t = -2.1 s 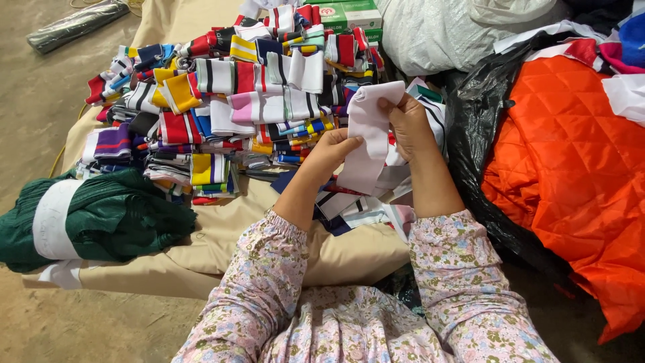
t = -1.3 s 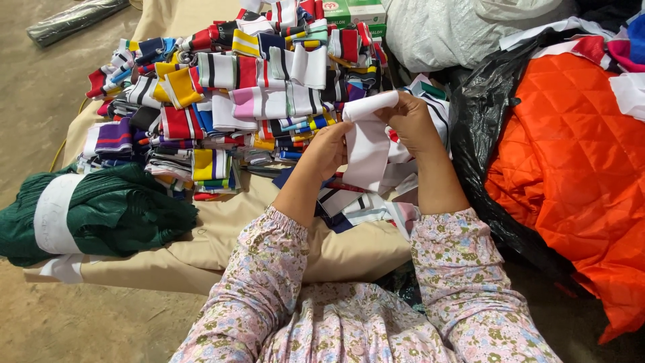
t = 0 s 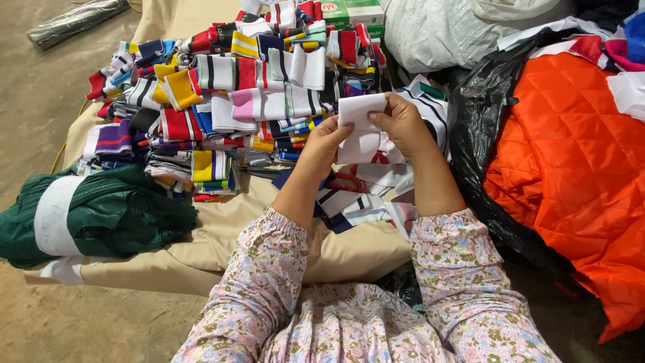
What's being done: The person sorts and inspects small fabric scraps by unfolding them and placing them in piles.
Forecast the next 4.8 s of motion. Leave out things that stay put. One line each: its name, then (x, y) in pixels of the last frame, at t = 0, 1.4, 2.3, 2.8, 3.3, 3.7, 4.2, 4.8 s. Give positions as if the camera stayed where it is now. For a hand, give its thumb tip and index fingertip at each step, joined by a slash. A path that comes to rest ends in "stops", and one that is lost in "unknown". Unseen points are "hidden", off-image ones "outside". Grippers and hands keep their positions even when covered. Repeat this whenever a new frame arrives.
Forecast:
white fabric strip: (360, 126) (356, 106) (353, 122) (355, 131) (346, 116) (264, 46) (257, 55) (241, 65)
left hand: (353, 122)/(352, 118) (345, 118)/(346, 106) (351, 123)/(349, 119) (351, 130)/(342, 107) (338, 118)/(330, 78) (255, 51)/(233, 7) (255, 53)/(227, 15) (362, 136)/(369, 122)
right hand: (368, 119)/(370, 105) (369, 113)/(375, 113) (362, 124)/(362, 116) (365, 134)/(364, 128) (370, 128)/(371, 120) (374, 127)/(372, 119) (395, 117)/(389, 112) (389, 114)/(389, 98)

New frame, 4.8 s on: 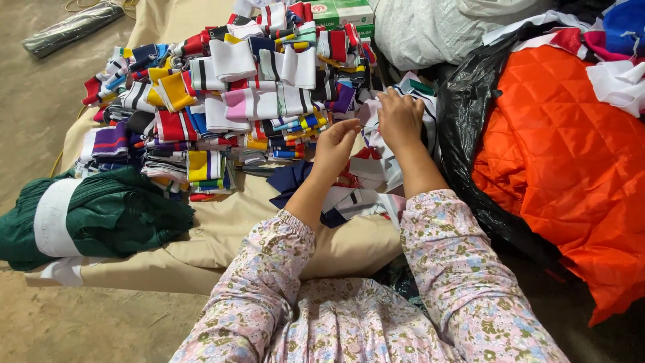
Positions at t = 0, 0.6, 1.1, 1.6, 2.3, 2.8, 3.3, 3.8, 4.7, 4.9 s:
red and white striped fabric strip: hidden (371, 111) (351, 157) (366, 149) (351, 135) (363, 157) (366, 151) (361, 123) (331, 150) (328, 151)
left hand: (352, 133)/(358, 119) (348, 138)/(356, 129) (347, 139)/(352, 142) (357, 155)/(366, 145) (353, 131)/(354, 131) (366, 160)/(371, 153) (363, 163)/(370, 147) (351, 143)/(355, 148) (310, 108)/(312, 89) (306, 107)/(304, 89)
right hand: (379, 111)/(379, 95) (378, 108)/(379, 110) (353, 162)/(352, 165) (384, 97)/(373, 114) (369, 132)/(359, 118) (391, 97)/(381, 105) (381, 102)/(367, 129) (411, 95)/(408, 78) (355, 161)/(350, 161) (356, 179)/(354, 169)

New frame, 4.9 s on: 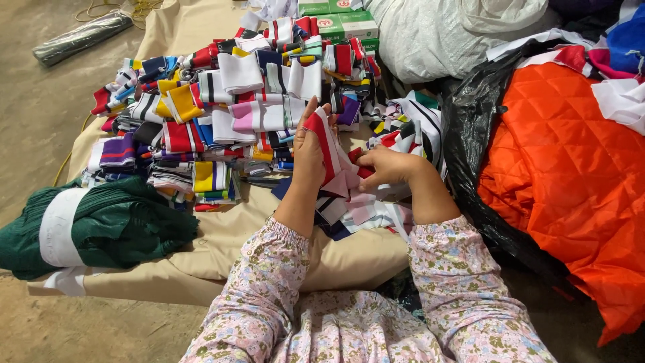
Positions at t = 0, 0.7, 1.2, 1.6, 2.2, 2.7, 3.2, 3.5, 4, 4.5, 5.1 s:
red and white striped fabric strip: (336, 158) (369, 147) (370, 150) (376, 149) (382, 150) (385, 139) (377, 141) (353, 162) (359, 163) (374, 148) (371, 147)
left hand: (315, 116)/(314, 97) (346, 144)/(350, 107) (363, 142)/(357, 118) (352, 133)/(362, 130) (376, 155)/(381, 143) (367, 142)/(371, 126) (357, 142)/(364, 135) (341, 132)/(347, 119) (354, 138)/(357, 113) (365, 155)/(368, 149) (367, 146)/(372, 137)
right hand: (362, 187)/(360, 177) (391, 111)/(390, 109) (372, 124)/(374, 123) (386, 112)/(385, 119) (394, 102)/(388, 116) (410, 96)/(403, 112) (411, 97)/(402, 117) (382, 123)/(375, 151) (358, 143)/(355, 125) (385, 113)/(386, 111) (377, 120)/(384, 118)

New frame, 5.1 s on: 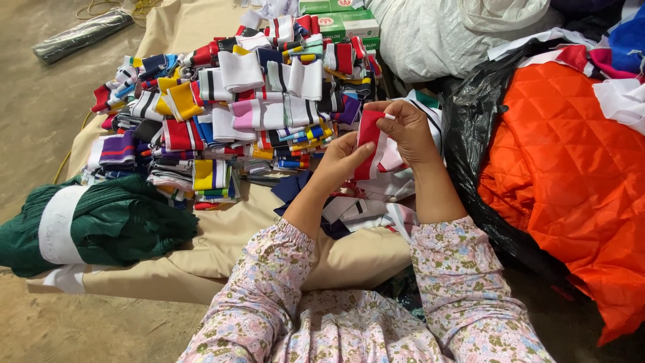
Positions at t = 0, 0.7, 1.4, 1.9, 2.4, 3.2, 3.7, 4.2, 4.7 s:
red and white striped fabric strip: (372, 145) (395, 126) (356, 154) (382, 131) (383, 105) (358, 128) (365, 153) (350, 164) (375, 141)
left hand: (367, 144)/(372, 135) (369, 154)/(373, 149) (357, 138)/(360, 138) (366, 154)/(374, 144) (313, 128)/(322, 121) (305, 118)/(304, 96) (343, 124)/(365, 129) (330, 126)/(349, 134) (344, 129)/(363, 149)
right hand: (378, 119)/(385, 116) (439, 87)/(439, 95) (354, 147)/(352, 133) (400, 98)/(395, 103) (455, 92)/(452, 92) (405, 113)/(409, 100) (407, 99)/(408, 86) (354, 176)/(339, 153) (376, 116)/(376, 109)

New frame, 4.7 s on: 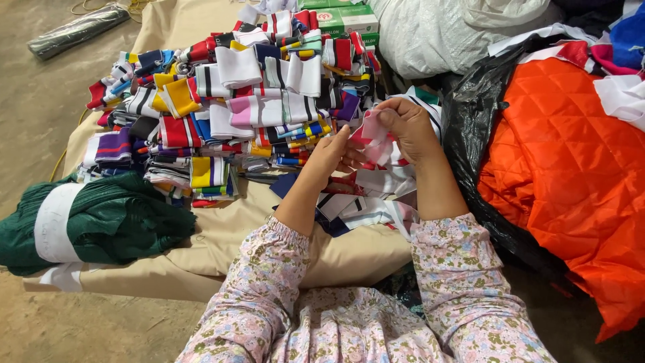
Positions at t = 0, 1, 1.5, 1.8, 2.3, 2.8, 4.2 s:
red and white striped fabric strip: (374, 139) (351, 155) (352, 157) (361, 154) (366, 153) (370, 143) (370, 161)
left hand: (343, 127)/(363, 147) (345, 129)/(350, 130) (341, 126)/(346, 128) (332, 120)/(339, 120) (353, 133)/(364, 128) (368, 147)/(372, 143) (370, 144)/(376, 153)
right hand: (375, 113)/(375, 107) (353, 143)/(348, 122) (359, 136)/(357, 142) (379, 142)/(376, 143) (359, 129)/(364, 125) (378, 108)/(383, 107) (382, 108)/(386, 106)

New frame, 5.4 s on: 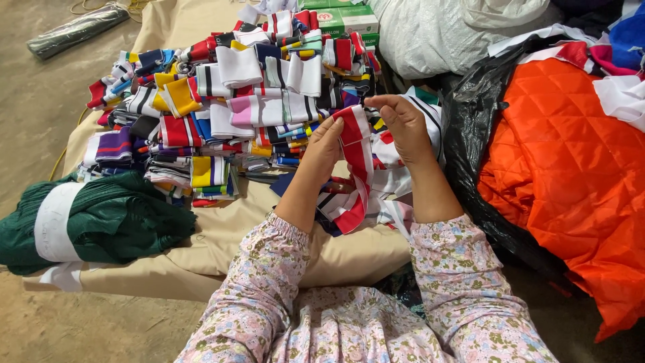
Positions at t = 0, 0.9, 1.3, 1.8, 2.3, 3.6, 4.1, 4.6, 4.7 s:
red and white striped fabric strip: (357, 161) (367, 157) (353, 166) (353, 159) (376, 134) (366, 140) (361, 142) (355, 149) (355, 149)
left hand: (340, 122)/(349, 114) (362, 128)/(371, 143) (338, 114)/(356, 125) (345, 121)/(352, 115) (364, 148)/(371, 139) (363, 137)/(370, 139) (353, 127)/(360, 139) (334, 120)/(350, 122) (334, 116)/(351, 121)
right hand: (382, 107)/(371, 99) (381, 106)/(379, 110) (358, 132)/(353, 123) (375, 110)/(367, 92) (408, 92)/(407, 94) (374, 114)/(373, 111) (365, 120)/(365, 115) (357, 135)/(352, 121) (357, 136)/(352, 122)

